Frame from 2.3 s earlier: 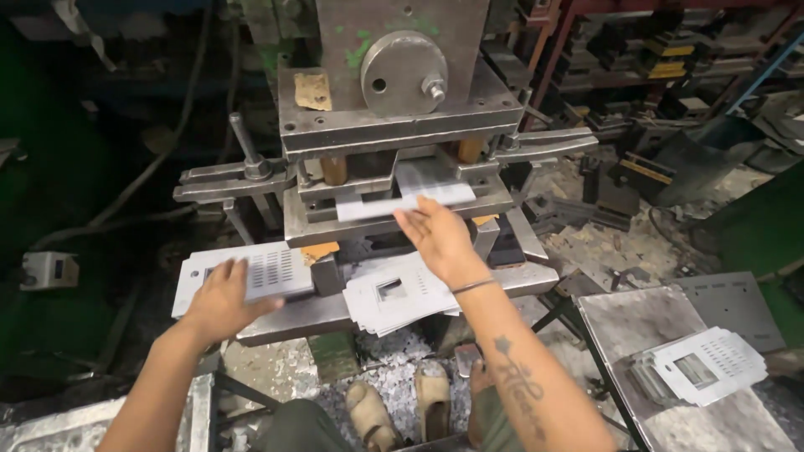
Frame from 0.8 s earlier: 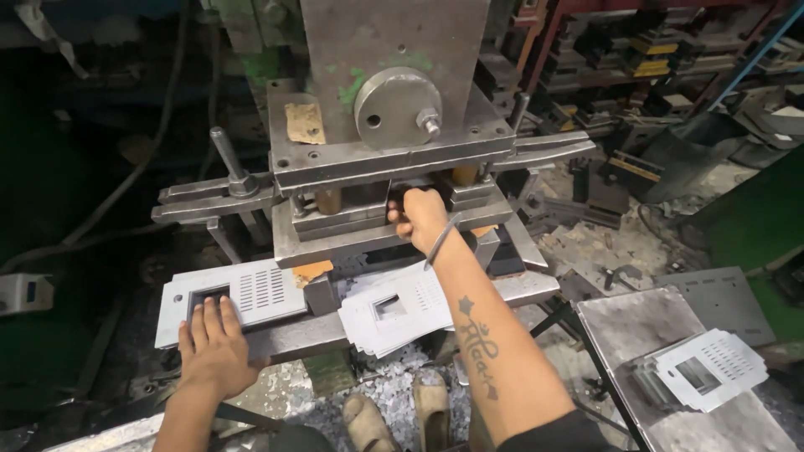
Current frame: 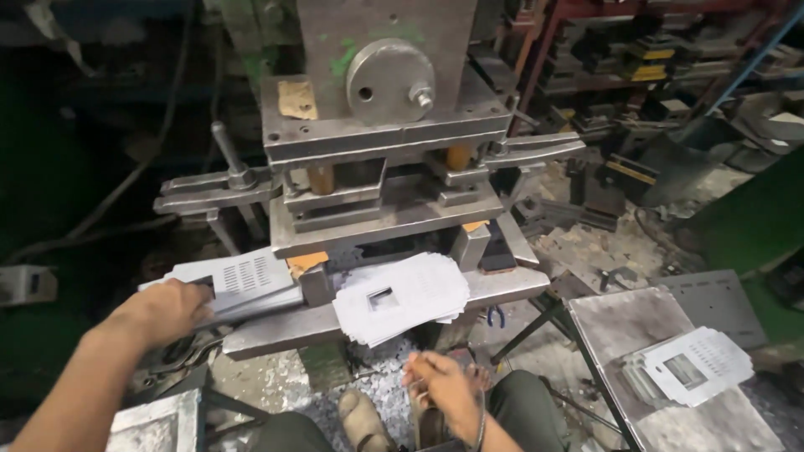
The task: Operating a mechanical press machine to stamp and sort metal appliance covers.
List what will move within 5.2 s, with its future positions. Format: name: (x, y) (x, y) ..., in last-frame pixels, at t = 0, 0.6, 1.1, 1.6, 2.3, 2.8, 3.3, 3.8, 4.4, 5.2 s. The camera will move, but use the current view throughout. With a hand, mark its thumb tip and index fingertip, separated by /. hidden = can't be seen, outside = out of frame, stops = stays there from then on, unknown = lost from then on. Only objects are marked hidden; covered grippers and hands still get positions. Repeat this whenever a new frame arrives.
grey slotted metal cover plate: (226, 281) (365, 335) (397, 189) (395, 188) (397, 188) (381, 189) (388, 287) stops
grey slotted metal cover plate: hidden (231, 286) (231, 286) (231, 286) (231, 286) (231, 286) (227, 295) (232, 291) (371, 319) (406, 182)
left hand: (205, 314)/(200, 306) (292, 358)/(296, 327) (263, 335)/(226, 281) (266, 340)/(223, 286) (263, 339)/(226, 286) (230, 325)/(224, 277) (194, 331)/(200, 307) (209, 337)/(195, 327) (275, 343)/(264, 300) (271, 346)/(216, 287)
right hand: (413, 364)/(405, 369) (381, 352)/(371, 350) (408, 216)/(397, 219) (413, 188)/(402, 190) (410, 197)/(403, 186) (407, 195)/(404, 206) (411, 358)/(404, 377) (392, 400)/(387, 413) (393, 333)/(385, 327) (407, 208)/(402, 204)

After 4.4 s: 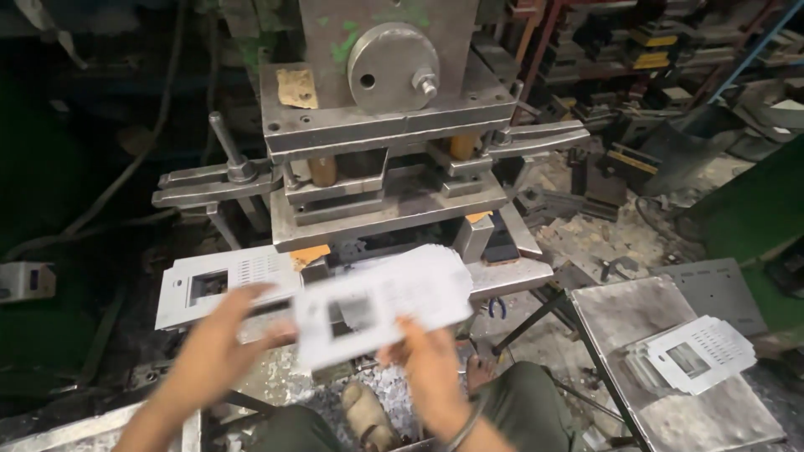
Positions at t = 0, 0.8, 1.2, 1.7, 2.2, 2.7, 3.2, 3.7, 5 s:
grey slotted metal cover plate: (381, 308) (417, 170) (407, 176) (405, 178) (406, 180) (398, 200) (407, 273) stops
grey slotted metal cover plate: (229, 282) (229, 282) (229, 282) (229, 282) (229, 282) (229, 282) (234, 277) (351, 327) (408, 178)
left hand: (285, 329)/(274, 286) (279, 334)/(225, 274) (286, 337)/(227, 276) (282, 339)/(224, 279) (267, 332)/(225, 279) (215, 311)/(215, 293) (210, 316)/(211, 298) (328, 393)/(328, 369) (280, 346)/(237, 280)
right hand: (403, 321)/(394, 316) (418, 197)/(413, 193) (411, 182)/(399, 183) (414, 190)/(403, 183) (417, 190)/(405, 181) (420, 210)/(416, 222) (427, 346)/(418, 370) (372, 346)/(363, 351) (419, 185)/(410, 180)

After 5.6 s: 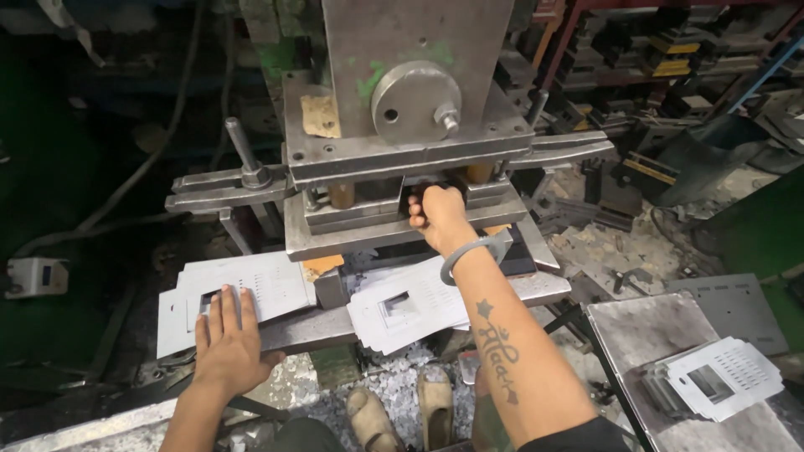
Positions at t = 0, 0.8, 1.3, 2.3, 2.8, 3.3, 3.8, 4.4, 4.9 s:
grey slotted metal cover plate: (415, 195) (412, 308) stops
grey slotted metal cover plate: (245, 286) (241, 292) (257, 385) (407, 204) (400, 205) (421, 190) (415, 190) (405, 189) (418, 195)
left hand: (280, 355)/(240, 293) (225, 346)/(216, 318) (280, 419)/(261, 404) (271, 355)/(237, 295) (258, 348)/(233, 291) (277, 353)/(247, 291) (271, 353)/(237, 292) (266, 352)/(243, 297) (251, 349)/(244, 308)
right hand: (426, 199)/(419, 194) (439, 338)/(432, 359) (374, 391)/(361, 403) (417, 204)/(404, 208) (425, 210)/(424, 214) (432, 198)/(424, 193) (431, 199)/(423, 190) (422, 197)/(414, 195) (433, 226)/(427, 231)

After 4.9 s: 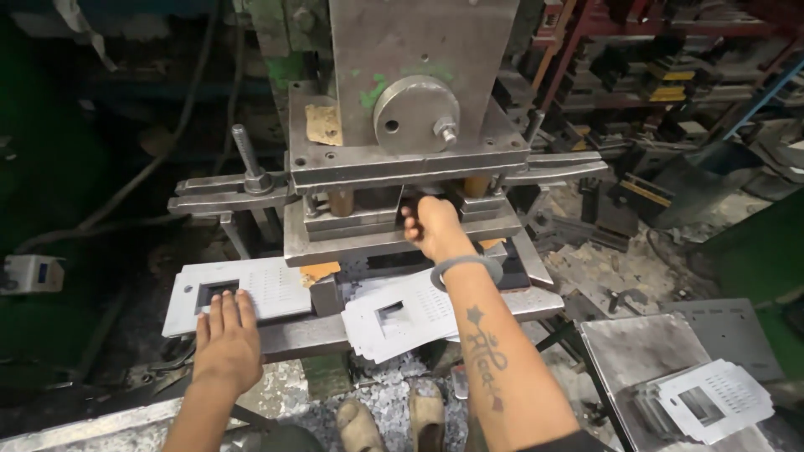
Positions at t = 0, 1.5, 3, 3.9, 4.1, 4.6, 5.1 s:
grey slotted metal cover plate: (412, 203) (408, 310) (408, 310) hidden hidden hidden hidden
grey slotted metal cover plate: (239, 293) (415, 227) (411, 201) (415, 312) (415, 312) hidden hidden
stack of stamped grey cover plates: (404, 316) (404, 316) (404, 316) (404, 316) (404, 316) (414, 320) (426, 342)
left hand: (243, 354)/(238, 312) (268, 333)/(242, 297) (264, 359)/(233, 300) (266, 324)/(249, 312) (400, 312)/(390, 299) (418, 287)/(396, 292) (430, 320)/(404, 307)
right hand: (426, 234)/(420, 238) (442, 236)/(437, 238) (419, 210)/(407, 201) (446, 349)/(440, 377) (436, 380)/(428, 402) (425, 347)/(399, 342) (438, 356)/(425, 347)

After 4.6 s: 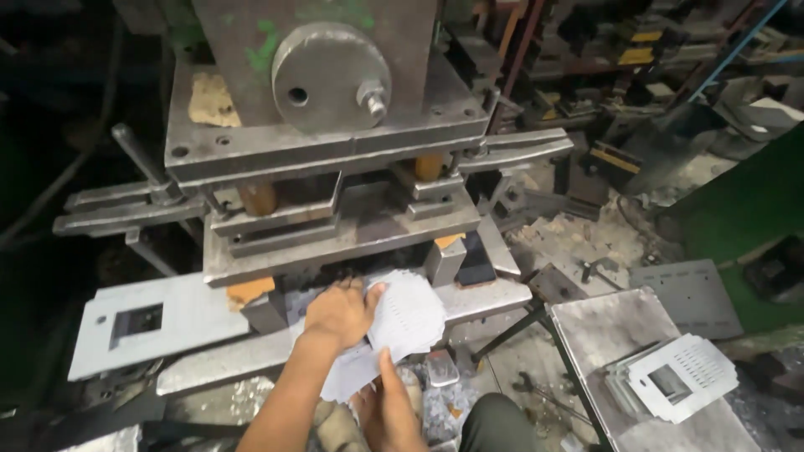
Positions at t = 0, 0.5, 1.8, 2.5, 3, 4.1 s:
stack of stamped grey cover plates: (373, 326) (386, 353) (397, 270) (380, 263) (379, 263) (376, 256)
left hand: (378, 287)/(357, 293) (391, 326)/(364, 310) (376, 320)/(341, 279) (372, 296)/(346, 259) (378, 305)/(331, 268) (381, 297)/(355, 271)
right hand: (386, 356)/(359, 350) (401, 366)/(388, 354) (399, 321)/(401, 301) (387, 300)/(389, 258) (405, 296)/(426, 320) (387, 291)/(383, 256)

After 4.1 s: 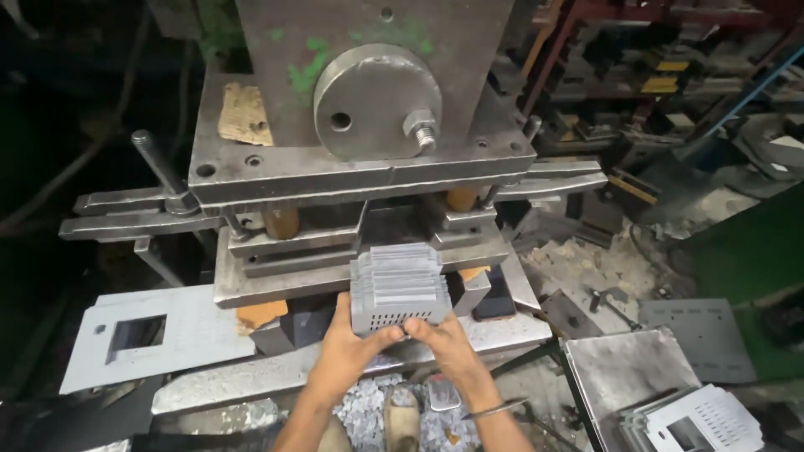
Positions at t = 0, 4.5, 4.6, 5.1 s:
grey slotted metal cover plate: (157, 333) (157, 333) (157, 333) (412, 262)
stack of stamped grey cover plates: (398, 289) outside stops
right hand: (408, 328)/(403, 286) outside outside outside

